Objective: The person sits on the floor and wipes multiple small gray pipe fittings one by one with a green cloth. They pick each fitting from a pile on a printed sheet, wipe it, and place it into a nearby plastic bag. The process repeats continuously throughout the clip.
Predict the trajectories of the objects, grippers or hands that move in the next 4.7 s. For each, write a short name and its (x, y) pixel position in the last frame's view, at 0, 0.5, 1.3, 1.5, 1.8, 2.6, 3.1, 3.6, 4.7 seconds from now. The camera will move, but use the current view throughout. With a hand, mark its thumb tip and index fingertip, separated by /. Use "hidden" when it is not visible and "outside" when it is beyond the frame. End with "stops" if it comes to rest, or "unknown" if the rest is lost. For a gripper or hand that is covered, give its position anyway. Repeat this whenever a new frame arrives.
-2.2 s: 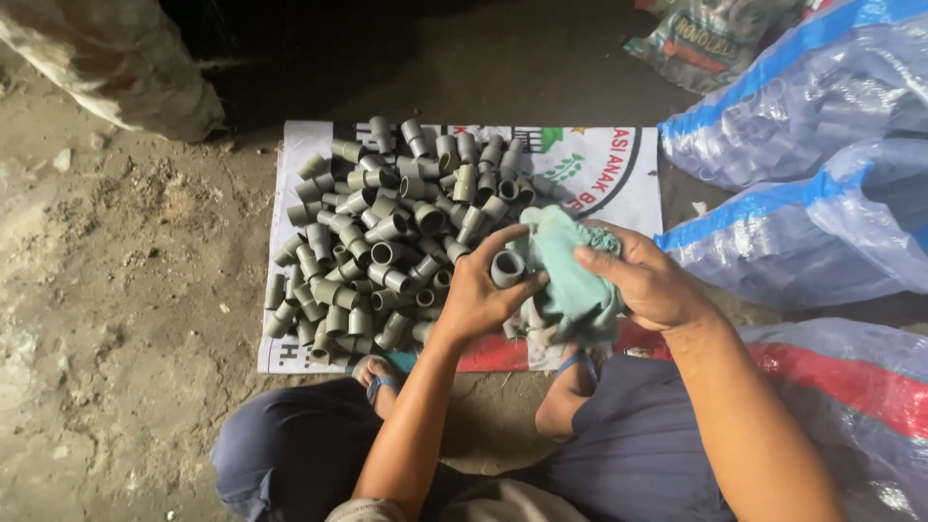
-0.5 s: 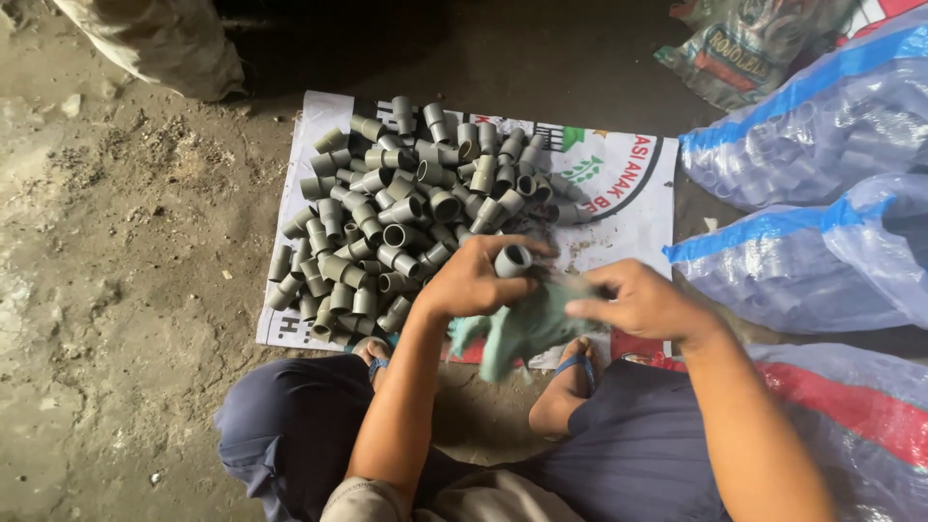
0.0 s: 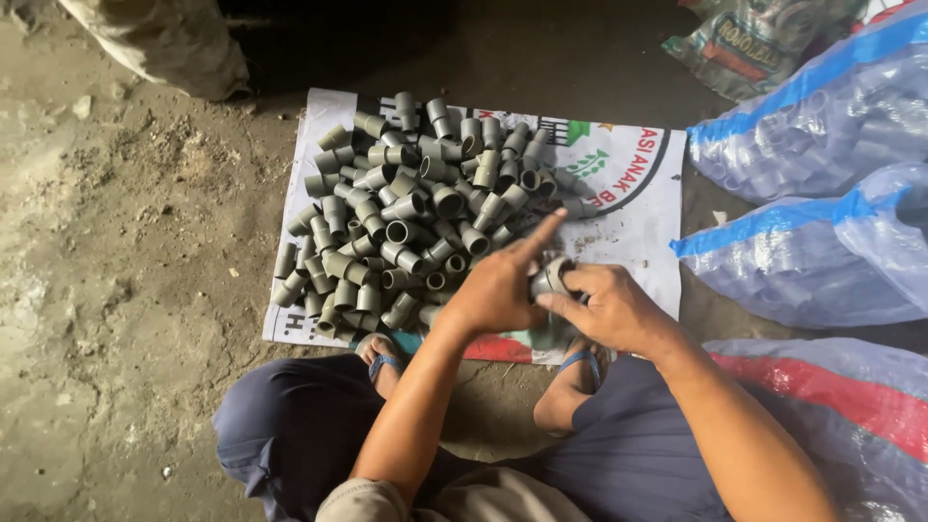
green cloth: (551, 302) (529, 283) (542, 238) (542, 247) (510, 240) (506, 345) (597, 276) (593, 248) (509, 258)
gray pipe fitting: (544, 283) (518, 275) (538, 252) (540, 261) (545, 276) (559, 314) (570, 247) (550, 234) (742, 306)
left hand: (542, 310)/(557, 208) (506, 230)/(506, 248) (523, 242)/(525, 256) (520, 242)/(525, 255) (471, 219)/(470, 227) (561, 271)/(558, 218) (566, 270)/(558, 234) (525, 225)/(543, 253) (510, 243)/(516, 241)
right hand: (543, 300)/(564, 302) (522, 291)/(542, 295) (548, 239)/(570, 242) (545, 239)/(557, 244) (542, 268)/(541, 268) (536, 329)/(535, 323) (576, 252)/(581, 249) (586, 228)/(594, 224) (771, 304)/(764, 267)

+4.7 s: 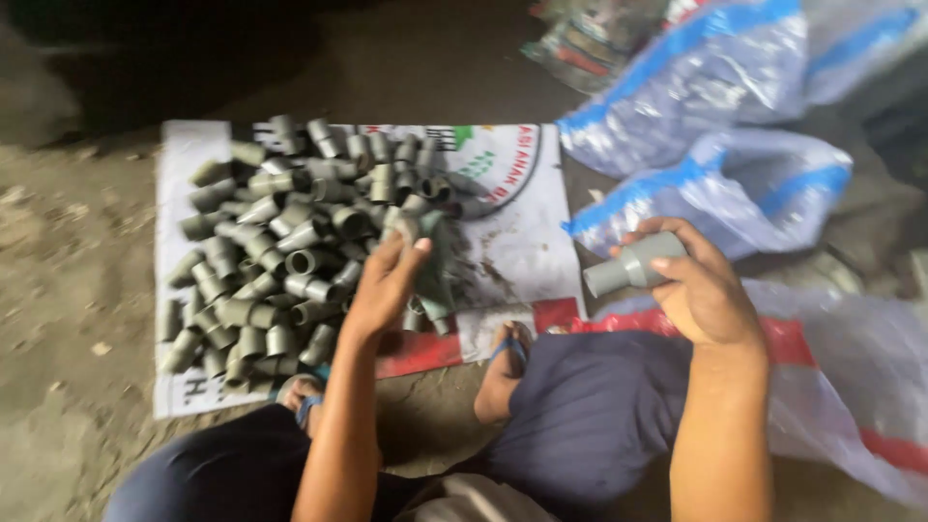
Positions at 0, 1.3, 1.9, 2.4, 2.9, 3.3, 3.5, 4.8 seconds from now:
green cloth: (426, 261) (120, 179) (113, 183) (156, 186) (223, 172) (398, 231) (413, 245) (443, 195)
gray pipe fitting: hidden hidden hidden (443, 250) (472, 149) (451, 175) (422, 157) (429, 165)
left hand: (424, 246)/(429, 243) (117, 172)/(103, 153) (63, 156)/(47, 157) (63, 147)/(104, 128) (288, 223)/(298, 209) (455, 226)/(441, 209) (397, 189)/(414, 177) (448, 240)/(430, 240)
right hand: (656, 257)/(644, 228) (572, 188)/(572, 166) (455, 252)/(471, 239) (448, 247)/(454, 248) (510, 143)/(517, 139) (493, 170)/(489, 160) (482, 207)/(471, 158) (452, 194)/(443, 171)

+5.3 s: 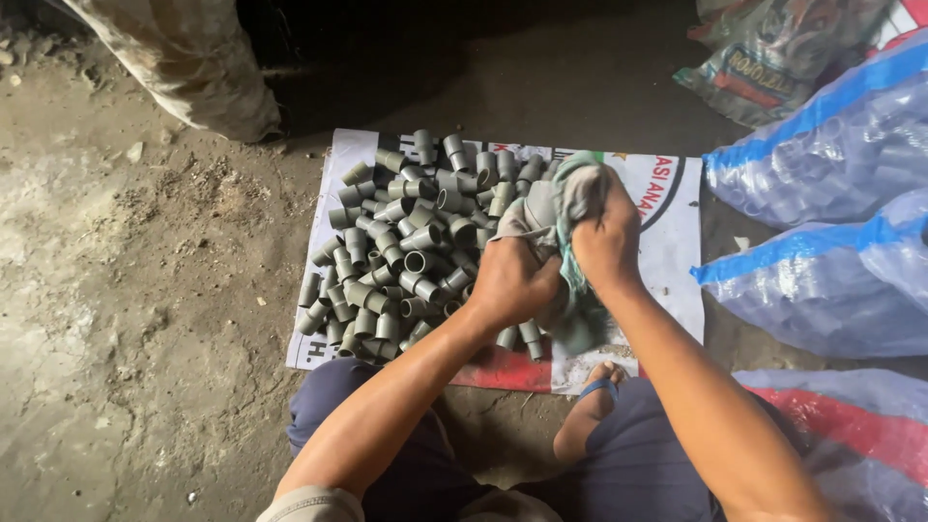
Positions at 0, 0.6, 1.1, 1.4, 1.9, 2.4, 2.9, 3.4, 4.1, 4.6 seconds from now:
green cloth: (563, 218) (563, 287) (560, 230) (564, 248) (556, 211) (564, 229) (577, 251) (588, 244) (550, 242) (519, 241)
gray pipe fitting: (542, 207) (552, 207) (552, 223) (557, 213) (547, 218) (561, 224) (578, 228) (526, 205) (532, 208) (504, 233)
left hand: (554, 264)/(534, 276) (561, 257)/(557, 210) (564, 255)/(554, 207) (536, 235)/(544, 245) (552, 267)/(536, 250) (550, 283)/(526, 277) (548, 279)/(534, 267) (494, 215)/(487, 217) (499, 216)/(488, 197) (495, 208)/(496, 221)
right hand: (587, 181)/(581, 170) (561, 233)/(558, 238) (600, 206)/(604, 157) (572, 233)/(578, 164) (558, 221)/(552, 190) (566, 200)/(576, 202) (590, 194)/(601, 188) (665, 176)/(691, 175) (584, 242)/(569, 213) (525, 288)/(504, 258)

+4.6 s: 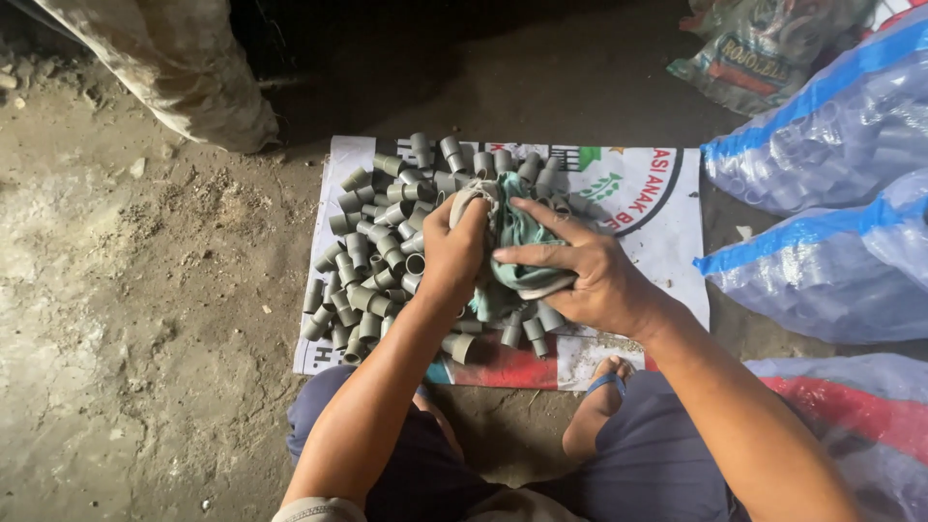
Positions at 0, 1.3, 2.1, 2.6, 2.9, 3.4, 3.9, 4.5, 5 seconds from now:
green cloth: (515, 239) (520, 209) (485, 261) (483, 299) (504, 280) (513, 246) (536, 289) (483, 231) (513, 293)
gray pipe fitting: (500, 232) (501, 243) (502, 238) (503, 228) (453, 194) (441, 206) (558, 216) (567, 181) (544, 260)
left hand: (491, 207)/(492, 220) (474, 197)/(475, 200) (491, 199)/(493, 207) (496, 187)/(501, 200) (444, 147)/(445, 152) (409, 154)/(419, 157) (513, 225)/(510, 224) (409, 199)/(416, 201) (507, 214)/(493, 229)
right hand: (523, 286)/(500, 257) (500, 317)/(529, 305) (501, 286)/(504, 280) (496, 272)/(515, 267) (503, 270)/(527, 252) (573, 256)/(545, 248) (592, 222)/(588, 268) (635, 187)/(615, 224) (519, 335)/(535, 327)

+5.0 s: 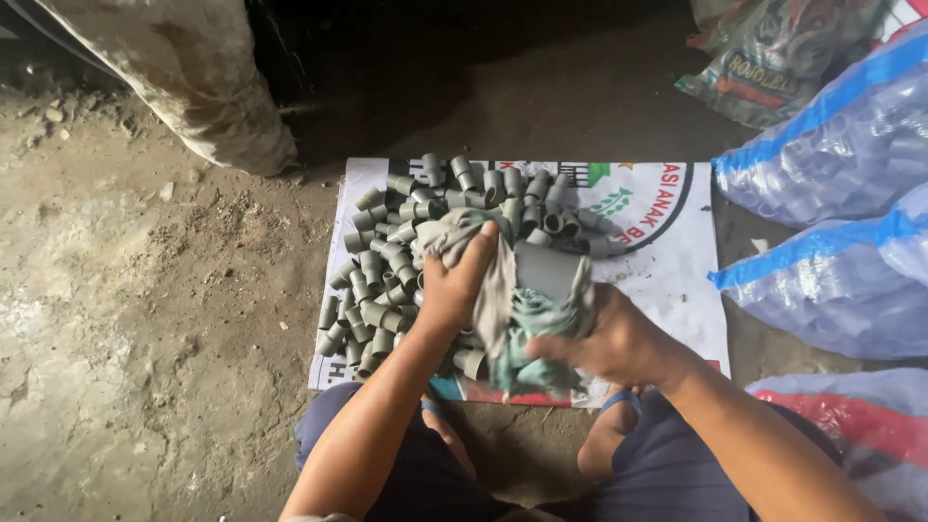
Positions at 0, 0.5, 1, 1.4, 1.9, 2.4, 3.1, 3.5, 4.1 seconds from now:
green cloth: (510, 304) (535, 298) (539, 291) (505, 313) (501, 310) (536, 291) (513, 287) (509, 327) (458, 274)
gray pipe fitting: (539, 271) (549, 247) (540, 266) (514, 273) (509, 276) (466, 240) (451, 223) (530, 281) (612, 232)
left hand: (503, 228)/(491, 242) (516, 243)/(509, 241) (521, 253)/(509, 242) (515, 232)/(503, 249) (502, 237)/(499, 254) (436, 213)/(442, 219) (423, 212)/(432, 214) (502, 229)/(515, 235) (432, 216)/(443, 238)
right hand: (515, 345)/(532, 337) (541, 291)/(556, 290) (524, 295)/(526, 267) (522, 337)/(537, 321) (531, 337)/(535, 301) (567, 276)/(568, 285) (539, 352)/(585, 312) (507, 309)/(527, 244) (590, 230)/(614, 196)

